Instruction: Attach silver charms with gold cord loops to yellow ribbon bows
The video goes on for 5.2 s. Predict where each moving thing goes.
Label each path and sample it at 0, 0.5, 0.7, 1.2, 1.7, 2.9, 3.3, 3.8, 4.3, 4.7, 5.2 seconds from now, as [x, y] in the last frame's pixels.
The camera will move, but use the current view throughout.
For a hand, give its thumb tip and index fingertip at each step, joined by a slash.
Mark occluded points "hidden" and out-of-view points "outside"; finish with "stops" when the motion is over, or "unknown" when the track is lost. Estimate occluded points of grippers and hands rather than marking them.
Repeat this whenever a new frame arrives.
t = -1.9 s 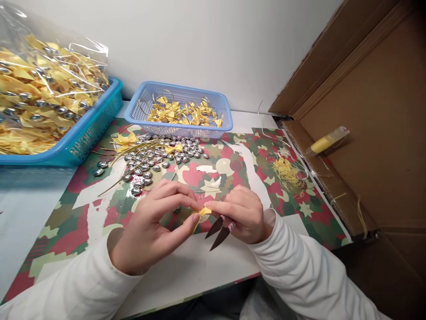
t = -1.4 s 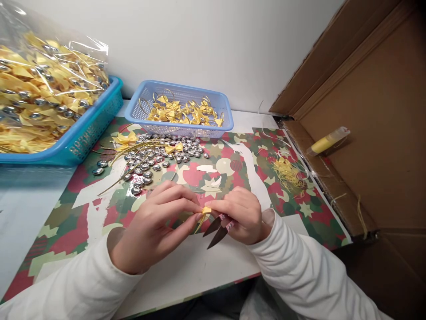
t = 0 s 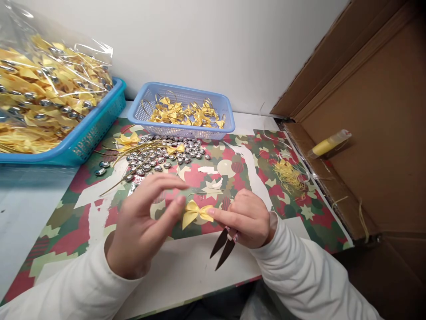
yellow ribbon bow: [198, 212] [202, 221] [201, 216] [199, 215] [201, 213] [202, 210] [206, 209] [202, 211] [202, 207] [204, 211] [204, 211]
pink-handled thread snips: [226, 242] [224, 242] [224, 243] [227, 246] [227, 232] [226, 202] [237, 198] [229, 203] [238, 208] [232, 220] [226, 221]
left hand: [183, 196]/[189, 188] [199, 213]/[200, 226] [194, 203]/[195, 217] [193, 203]/[193, 207] [198, 213]/[195, 213] [208, 215]/[204, 206] [193, 219]/[201, 225] [199, 214]/[202, 206] [203, 208]/[204, 198] [206, 212]/[211, 198] [206, 213]/[212, 198]
right hand: [226, 219]/[207, 213] [220, 222]/[204, 216] [221, 222]/[205, 217] [223, 221]/[206, 216] [211, 215]/[206, 211] [208, 205]/[213, 209] [219, 199]/[220, 203] [207, 207]/[213, 204] [211, 211]/[216, 209] [205, 215]/[210, 215] [208, 215]/[211, 218]

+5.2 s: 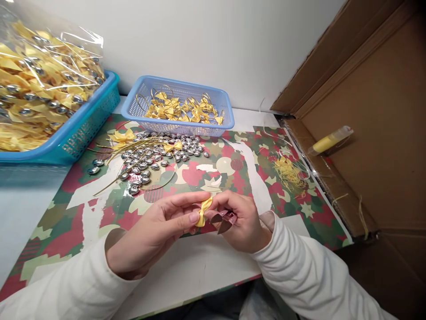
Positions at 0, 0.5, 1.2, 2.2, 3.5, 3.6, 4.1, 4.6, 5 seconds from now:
pink-handled thread snips: [225, 220] [223, 221] [229, 210] [225, 213] [228, 212] [230, 208] [227, 200] [224, 200] [223, 200]
left hand: [205, 213]/[211, 197] [206, 212]/[212, 195] [202, 207]/[206, 190] [204, 210]/[209, 192] [208, 219]/[217, 198] [211, 217]/[215, 199] [196, 198]/[193, 220] [201, 204]/[201, 209] [199, 203]/[195, 207]
right hand: [206, 215]/[210, 218] [209, 213]/[210, 216] [210, 208]/[213, 209] [207, 212]/[210, 210] [208, 207]/[208, 207] [206, 208]/[211, 210] [208, 201]/[214, 212] [206, 204]/[213, 214] [204, 204]/[212, 214]

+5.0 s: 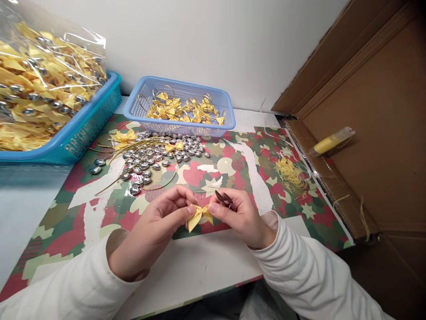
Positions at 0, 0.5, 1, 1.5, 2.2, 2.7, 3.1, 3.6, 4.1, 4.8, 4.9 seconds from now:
yellow ribbon bow: [200, 213] [204, 213] [197, 203] [171, 179] [190, 215] stops
pink-handled thread snips: hidden hidden hidden [237, 176] [211, 180] stops
thin gold cord: hidden hidden hidden hidden [182, 177] [206, 171] [201, 175] [200, 172] [204, 181] [199, 184] [199, 184]
left hand: [200, 204]/[196, 207] [204, 211]/[200, 213] [190, 202]/[189, 200] [167, 181]/[164, 176] [163, 179]/[161, 179] [211, 178]/[209, 194] [204, 182]/[191, 200] [186, 163]/[190, 181] [203, 185]/[207, 182] [198, 182]/[197, 193] [198, 181]/[197, 194]
right hand: [205, 205]/[213, 214] [209, 211]/[212, 218] [213, 209]/[209, 214] [237, 174]/[235, 171] [196, 190]/[200, 196] [204, 169]/[205, 180] [204, 176]/[202, 167] [206, 173]/[206, 177] [205, 178]/[204, 182] [197, 187]/[200, 186] [195, 187]/[203, 189]

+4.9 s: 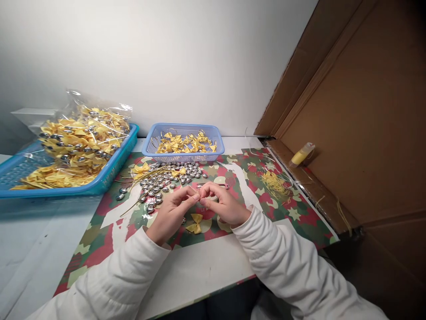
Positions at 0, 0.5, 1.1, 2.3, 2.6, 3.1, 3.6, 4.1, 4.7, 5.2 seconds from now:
left hand: [200, 195]/[199, 205] [200, 193]/[200, 205] [202, 200]/[197, 213] [199, 201]/[192, 214] [201, 201]/[193, 214] [195, 191]/[190, 205] [193, 190]/[189, 202] [198, 194]/[197, 204] [199, 197]/[199, 206] [194, 193]/[192, 200]
right hand: [198, 199]/[203, 201] [199, 198]/[203, 201] [202, 196]/[205, 200] [203, 197]/[202, 201] [202, 198]/[202, 202] [203, 197]/[204, 204] [200, 205]/[205, 212] [199, 202]/[200, 207] [204, 201]/[200, 208] [204, 203]/[201, 210]

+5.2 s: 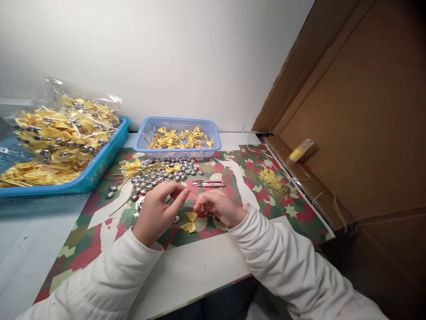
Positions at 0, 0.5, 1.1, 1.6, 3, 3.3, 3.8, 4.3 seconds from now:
thin gold cord: [192, 196] [193, 195] [191, 194] [188, 193] [199, 180] [203, 176] [211, 170] [218, 163]
left hand: [188, 191]/[186, 198] [188, 190]/[184, 199] [184, 188]/[180, 198] [178, 184]/[174, 194] [194, 199]/[190, 207] [204, 212]/[205, 215] [206, 219]/[207, 226] [191, 221]/[194, 215]
right hand: [199, 201]/[196, 209] [201, 203]/[199, 212] [202, 204]/[202, 213] [201, 201]/[200, 211] [208, 179]/[204, 181] [190, 198]/[192, 212] [193, 217]/[195, 221] [223, 163]/[221, 169]

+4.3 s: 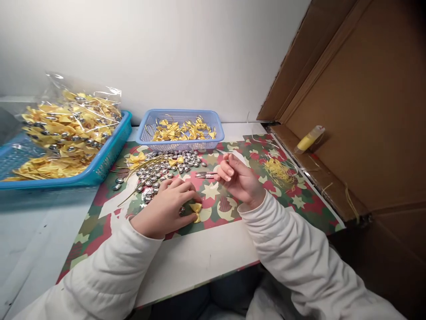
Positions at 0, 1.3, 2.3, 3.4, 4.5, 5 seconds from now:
yellow ribbon bow: [196, 212] [193, 179] [187, 176] [191, 181] [196, 183] [195, 182]
thin gold cord: [220, 153] [201, 178] [193, 190] [196, 191] hidden hidden
left hand: [195, 211]/[198, 206] [196, 184]/[192, 186] [182, 178]/[186, 181] [193, 186]/[191, 181] [197, 189]/[195, 181] [194, 187]/[194, 180]
right hand: [225, 153]/[224, 159] [199, 182]/[199, 182] [199, 193]/[195, 195] [201, 193]/[196, 197] [203, 191]/[202, 199] [202, 191]/[202, 200]

